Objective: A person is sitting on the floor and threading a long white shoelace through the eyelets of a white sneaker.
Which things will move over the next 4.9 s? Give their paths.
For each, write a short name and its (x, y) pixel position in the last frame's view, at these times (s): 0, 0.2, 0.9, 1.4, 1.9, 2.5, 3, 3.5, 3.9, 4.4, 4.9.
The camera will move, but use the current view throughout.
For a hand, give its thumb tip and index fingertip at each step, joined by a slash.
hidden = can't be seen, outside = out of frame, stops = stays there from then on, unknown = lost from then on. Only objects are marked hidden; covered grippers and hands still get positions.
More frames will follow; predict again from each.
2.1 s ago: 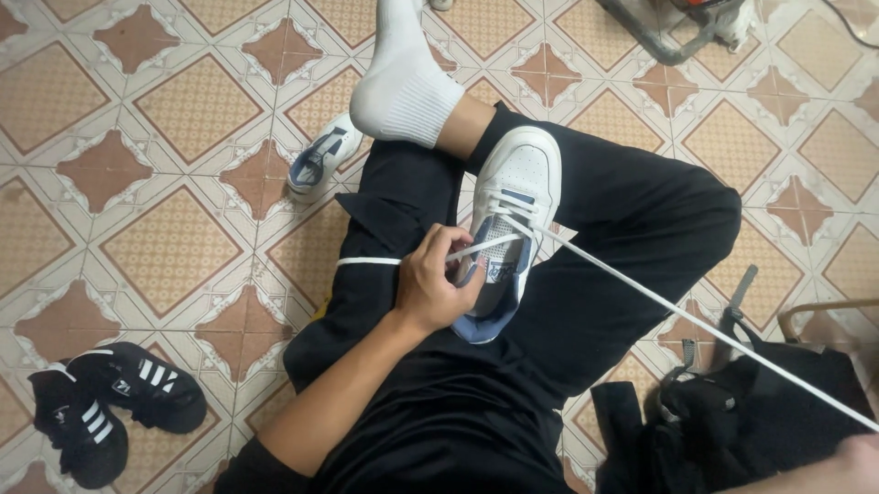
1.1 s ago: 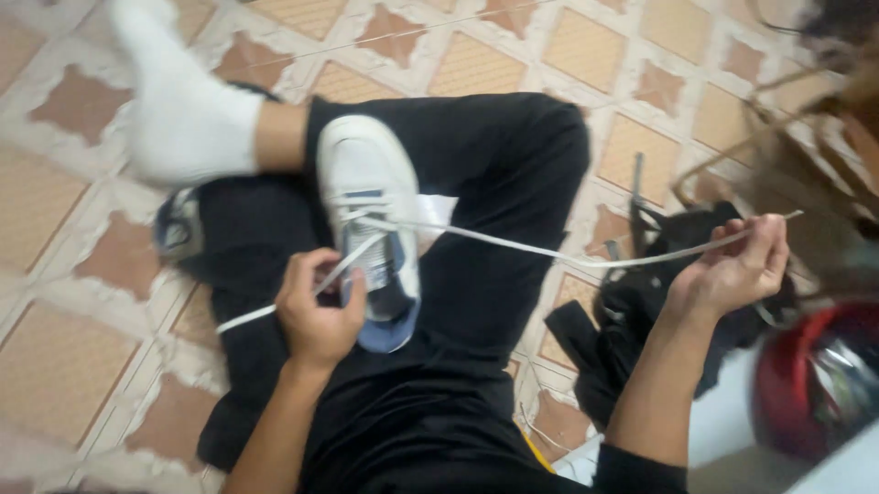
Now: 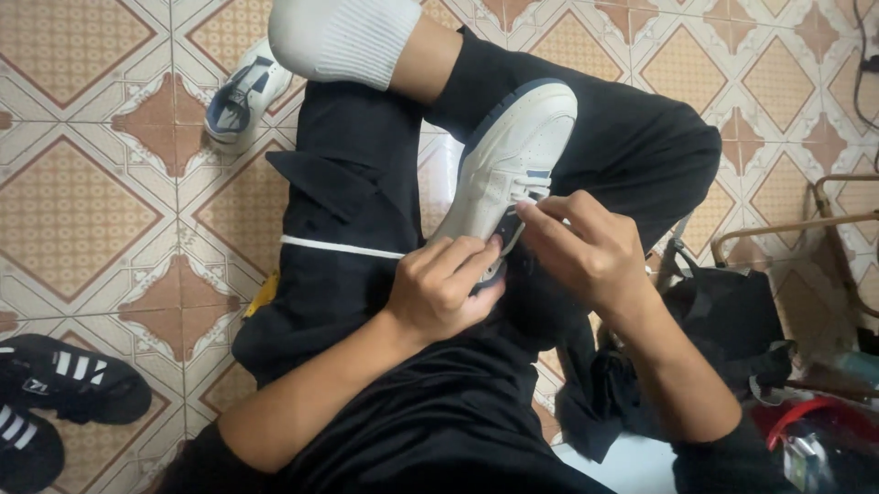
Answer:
white and blue sneaker: (505, 185) (502, 187) (502, 185) (502, 180) (500, 184) (503, 183) (502, 180) (501, 180) (498, 178) (511, 190) (516, 200)
long white shoelace: (523, 199) (520, 198) (515, 198) (506, 186) (502, 199) (502, 193) (498, 181) (494, 180) (494, 177) (504, 203) (513, 230)
left hand: (506, 262)/(500, 244) (506, 258)/(497, 251) (509, 260)/(485, 266) (489, 249)/(487, 223) (461, 247)/(477, 192) (455, 243)/(481, 189) (452, 243)/(475, 183) (453, 245)/(478, 186) (452, 243)/(479, 188) (456, 233)/(483, 191) (450, 230)/(484, 193)
right hand: (536, 215)/(522, 208) (532, 219)/(515, 211) (514, 215)/(513, 217) (511, 205)/(491, 197) (489, 233)/(494, 215) (493, 229)/(493, 208) (484, 206)/(481, 196) (475, 202)/(476, 200) (474, 199)/(475, 199) (502, 216)/(504, 220) (555, 297)/(555, 299)

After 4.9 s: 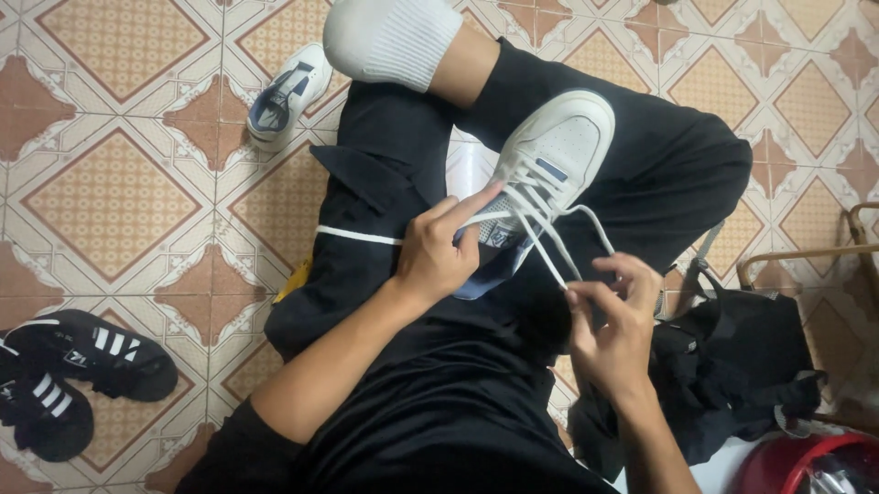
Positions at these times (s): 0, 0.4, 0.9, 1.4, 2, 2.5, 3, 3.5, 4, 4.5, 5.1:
white and blue sneaker: (534, 189) (530, 187) (526, 187) (529, 188) (532, 184) (536, 185) (534, 189) (535, 187) (544, 195) (543, 210) (543, 210)
long white shoelace: (530, 211) (527, 211) (515, 205) (515, 205) (519, 201) (521, 198) (540, 200) (544, 203) (545, 197) (548, 183) (533, 194)
left hand: (470, 217)/(504, 181) (463, 224)/(497, 182) (461, 223)/(490, 179) (475, 218)/(502, 182) (489, 226)/(509, 187) (491, 232)/(505, 192) (494, 236)/(493, 207) (495, 235)/(493, 204) (510, 191)/(514, 177) (479, 100)/(492, 90) (407, 101)/(425, 155)
right hand: (570, 290)/(569, 291) (590, 340)/(586, 337) (598, 355)/(593, 356) (606, 278)/(602, 277) (514, 224)/(536, 208) (514, 211)/(527, 223) (634, 217)/(651, 218) (646, 233)/(657, 209) (638, 229)/(657, 216) (616, 231)/(627, 218) (607, 223)/(615, 211)

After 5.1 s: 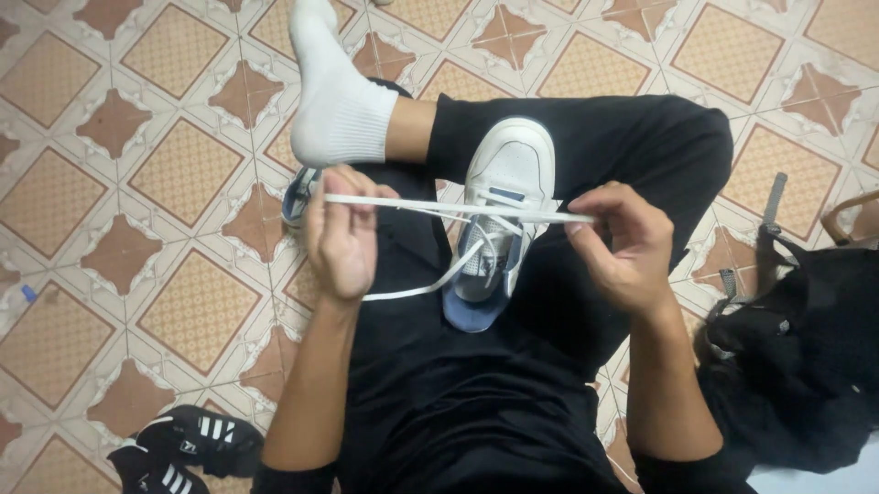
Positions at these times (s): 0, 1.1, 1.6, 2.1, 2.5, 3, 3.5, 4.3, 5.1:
long white shoelace: (483, 213) (531, 229) (521, 216) (519, 226) (511, 217) (508, 216) (502, 212) (502, 209) (488, 223)
left hand: (325, 175)/(358, 209) (200, 296)/(186, 305) (442, 286)/(440, 276) (449, 285)/(449, 275) (478, 262)/(481, 257) (486, 239)/(486, 234) (493, 231)/(493, 220) (499, 228)/(495, 226) (449, 239)/(447, 240)
right hand: (568, 221)/(571, 207) (374, 54)/(363, 66) outside/(305, 28) outside/(322, 45) (579, 225)/(569, 222) (543, 218)/(540, 221) (539, 218)/(540, 217) (534, 211)/(536, 206) (501, 233)/(502, 214)

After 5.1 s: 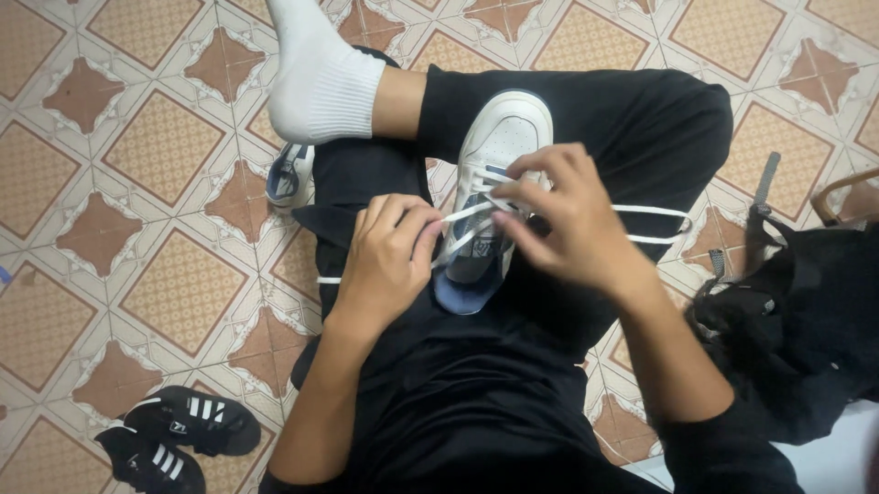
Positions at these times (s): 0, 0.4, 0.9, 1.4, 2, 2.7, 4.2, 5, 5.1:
white and blue sneaker: (493, 200) (488, 205) (486, 205) (490, 199) (498, 195) (504, 191) (513, 200) stops
long white shoelace: (483, 204) (458, 221) (469, 196) (482, 198) (492, 195) (493, 193) (512, 213) (526, 212) (528, 211)
left hand: (443, 223)/(441, 224) (447, 222)/(447, 220) (455, 218)/(463, 208) (459, 200)/(453, 188) (471, 199)/(463, 190) (473, 206)/(471, 197) (479, 219)/(488, 208) (467, 211)/(481, 199) (467, 213)/(478, 197)
right hand: (497, 214)/(498, 195) (455, 227)/(470, 221) (458, 216)/(470, 214) (477, 222)/(486, 215) (480, 218)/(483, 215) (478, 212)/(483, 212) (511, 256)/(515, 260) (571, 340)/(570, 342) (588, 361)/(587, 367)

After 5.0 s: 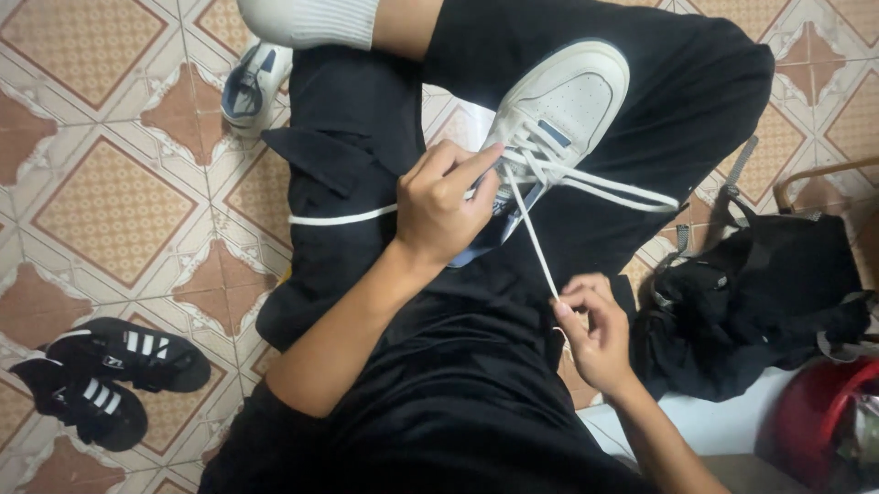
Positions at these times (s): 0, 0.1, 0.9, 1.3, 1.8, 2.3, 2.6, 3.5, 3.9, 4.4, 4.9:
long white shoelace: (529, 167) (528, 167) (526, 173) (522, 174) (516, 175) (526, 167) (530, 164) (521, 164) (530, 164) (535, 154) (546, 149)
left hand: (483, 156)/(505, 144) (483, 158)/(502, 142) (482, 168)/(497, 147) (481, 168)/(495, 148) (481, 169)/(495, 149) (490, 192)/(459, 195) (484, 202)/(470, 217) (452, 206)/(433, 235) (440, 201)/(424, 230) (527, 141)/(532, 132) (517, 140)/(525, 143)
right hand: (555, 306)/(552, 307) (564, 327)/(561, 332) (588, 391)/(593, 404) (596, 413)/(597, 421) (605, 420)/(604, 428) (600, 312)/(596, 305) (594, 246)/(580, 244) (535, 219)/(538, 231) (553, 205)/(547, 215) (552, 151)/(560, 141) (543, 155)/(545, 143)

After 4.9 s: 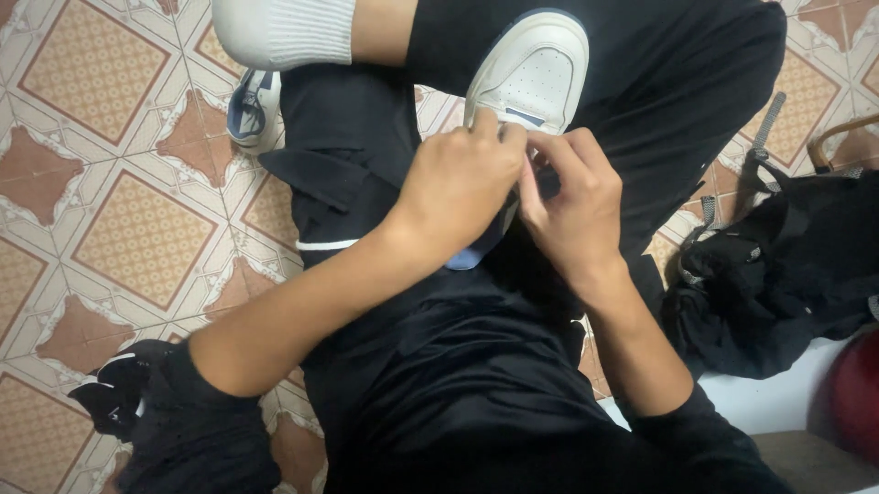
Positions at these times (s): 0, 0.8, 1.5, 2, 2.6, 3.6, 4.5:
long white shoelace: (525, 145) (541, 149) (520, 156) (504, 164) (506, 157) (505, 138) (517, 150)
left hand: (493, 139)/(502, 142) (522, 134)/(503, 152) (498, 141)/(496, 138) (496, 152)/(481, 154) (490, 160)/(491, 151) (496, 153)/(499, 170) (491, 150)/(495, 176)
right hand: (522, 153)/(522, 140) (538, 153)/(534, 153) (534, 150)/(535, 156) (532, 154)/(533, 161) (525, 165)/(527, 156) (507, 184)/(515, 166) (529, 158)/(533, 175)

